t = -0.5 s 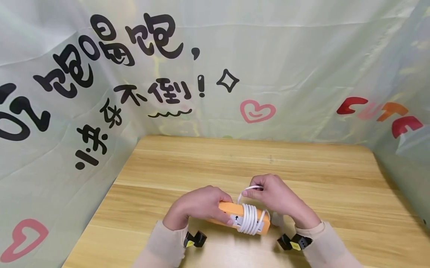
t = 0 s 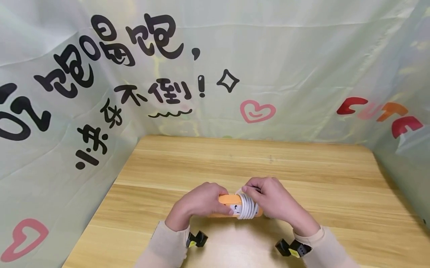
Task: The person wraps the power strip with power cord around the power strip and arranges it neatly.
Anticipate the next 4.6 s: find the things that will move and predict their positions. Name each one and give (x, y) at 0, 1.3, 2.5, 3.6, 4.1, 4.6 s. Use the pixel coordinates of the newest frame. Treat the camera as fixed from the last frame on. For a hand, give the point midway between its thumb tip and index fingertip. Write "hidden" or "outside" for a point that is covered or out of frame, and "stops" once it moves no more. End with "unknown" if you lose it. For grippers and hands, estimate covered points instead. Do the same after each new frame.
orange power strip with white cord: (238, 206) (228, 167) (231, 176) (251, 229) (245, 215) (243, 203)
left hand: (233, 212) (229, 173) (230, 186) (243, 232) (249, 206) (238, 196)
right hand: (247, 193) (244, 195) (254, 196) (253, 205) (247, 198) (259, 191)

